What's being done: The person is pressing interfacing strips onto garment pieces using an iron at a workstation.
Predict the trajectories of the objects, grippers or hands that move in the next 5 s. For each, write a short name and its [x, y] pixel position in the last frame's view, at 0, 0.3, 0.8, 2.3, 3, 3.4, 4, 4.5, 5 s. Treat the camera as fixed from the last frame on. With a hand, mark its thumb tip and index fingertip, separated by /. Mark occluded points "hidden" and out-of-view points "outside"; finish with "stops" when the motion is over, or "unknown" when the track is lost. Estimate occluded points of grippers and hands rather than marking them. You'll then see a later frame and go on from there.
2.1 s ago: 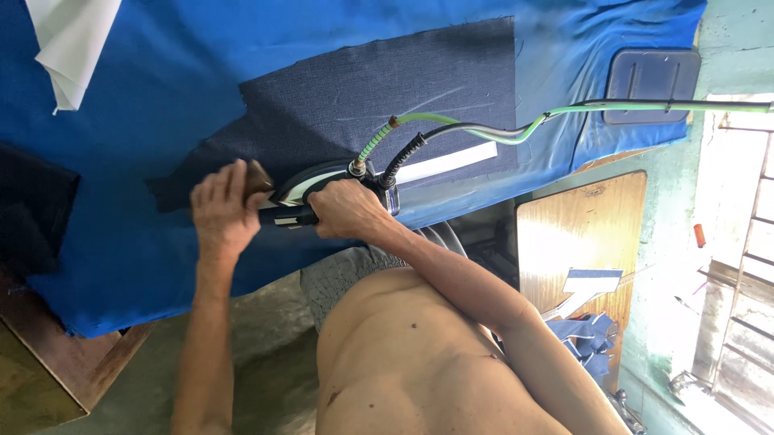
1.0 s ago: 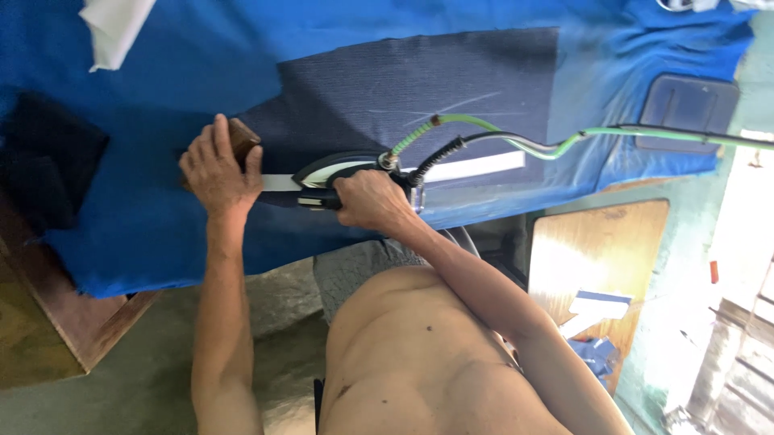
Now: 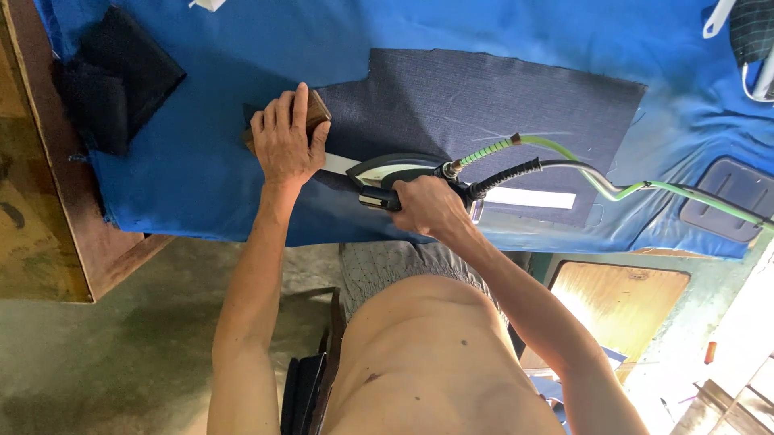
black and silver steam iron: [414, 180] [412, 178] [414, 179] [415, 177] [415, 179] [474, 186] [503, 184] stops
brown wooden pressing block: [290, 122] [290, 119] [291, 121] [297, 117] [296, 119] [362, 169] [389, 156] [396, 147] [400, 160]
left hand: [328, 122]/[305, 83] [329, 121]/[306, 82] [328, 121]/[307, 84] [334, 121]/[307, 83] [334, 124]/[307, 84] [395, 185]/[402, 148] [425, 173]/[429, 134] [433, 163]/[425, 122] [434, 180]/[434, 142]
right hand: [398, 218]/[405, 207] [396, 215]/[405, 206] [401, 215]/[404, 206] [398, 213]/[404, 205] [399, 214]/[404, 206] [449, 209]/[465, 206] [479, 212]/[489, 206] [481, 221]/[491, 214] [482, 222]/[496, 216]

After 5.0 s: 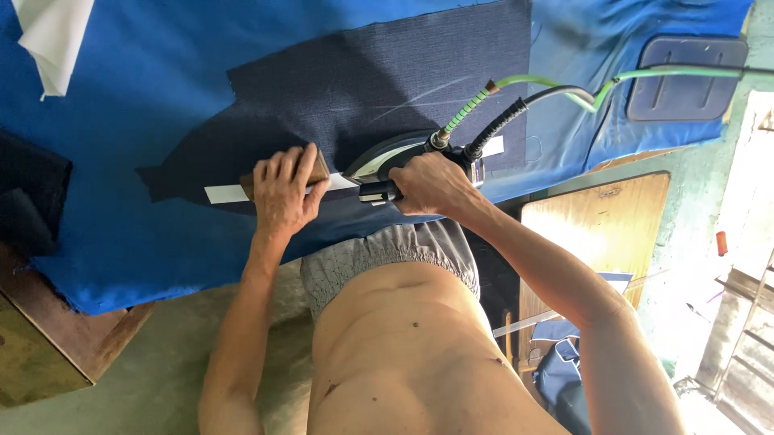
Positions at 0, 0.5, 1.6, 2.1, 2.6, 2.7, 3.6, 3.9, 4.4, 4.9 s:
brown wooden pressing block: [285, 175] [254, 177] [252, 183] [252, 185] [246, 191] [248, 191] [242, 191] stops
left hand: [331, 182]/[314, 145] [296, 179]/[264, 144] [294, 179]/[263, 148] stops

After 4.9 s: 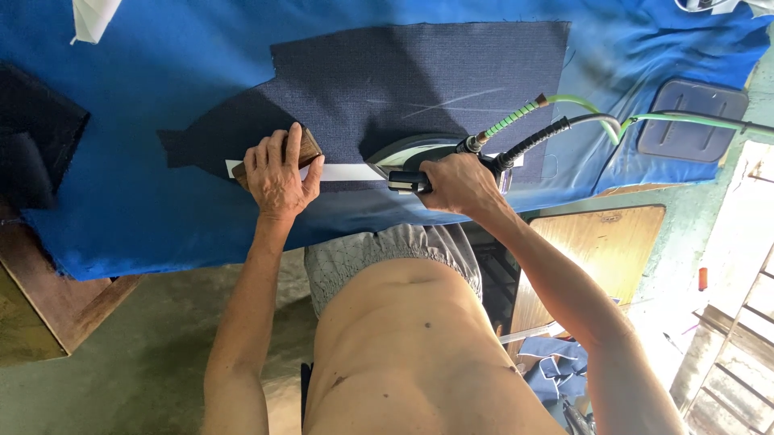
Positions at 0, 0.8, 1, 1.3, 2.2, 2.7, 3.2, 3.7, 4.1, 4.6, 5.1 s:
black and silver steam iron: [437, 163] [437, 162] [436, 162] [436, 163] [438, 164] [444, 163] [451, 168] [528, 151] [529, 144] [505, 154] [508, 154]
brown wooden pressing block: [278, 158] [279, 158] [278, 157] [278, 158] [282, 154] [319, 162] [319, 164] [405, 173] [422, 160] [383, 140] [379, 142]
left hand: [322, 158]/[297, 124] [323, 158]/[298, 124] [322, 157]/[296, 123] [323, 157]/[296, 123] [326, 155]/[299, 119] [355, 166]/[340, 133] [358, 163]/[340, 132] [441, 178]/[440, 145] [453, 168]/[462, 135] [423, 148]/[406, 107] [418, 146]/[403, 108]
right hand: [431, 196]/[434, 188] [428, 195]/[434, 187] [428, 196]/[435, 187] [429, 197]/[437, 187] [426, 197]/[436, 187] [432, 201]/[443, 191] [441, 206]/[451, 197] [507, 157]/[526, 162] [503, 158]/[523, 162] [485, 194]/[504, 180] [492, 187]/[507, 176]

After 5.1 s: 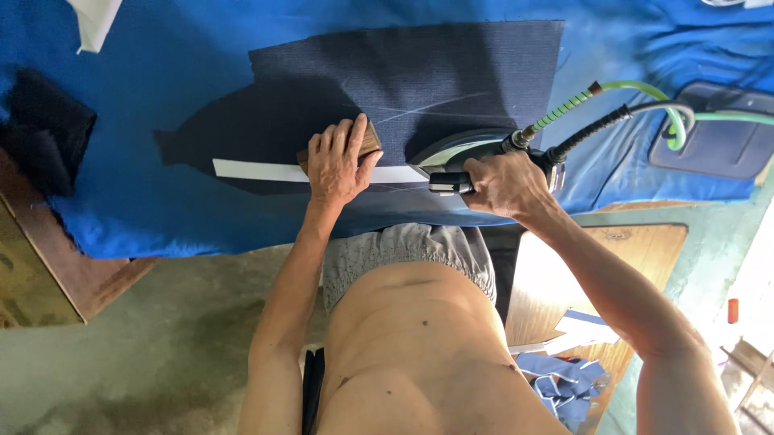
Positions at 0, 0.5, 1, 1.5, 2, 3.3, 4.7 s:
brown wooden pressing block: [340, 149] [334, 138] stops
left hand: [381, 153]/[364, 115] [374, 147]/[354, 106] [374, 145]/[353, 106] [374, 145]/[353, 106] [372, 140]/[348, 100] stops

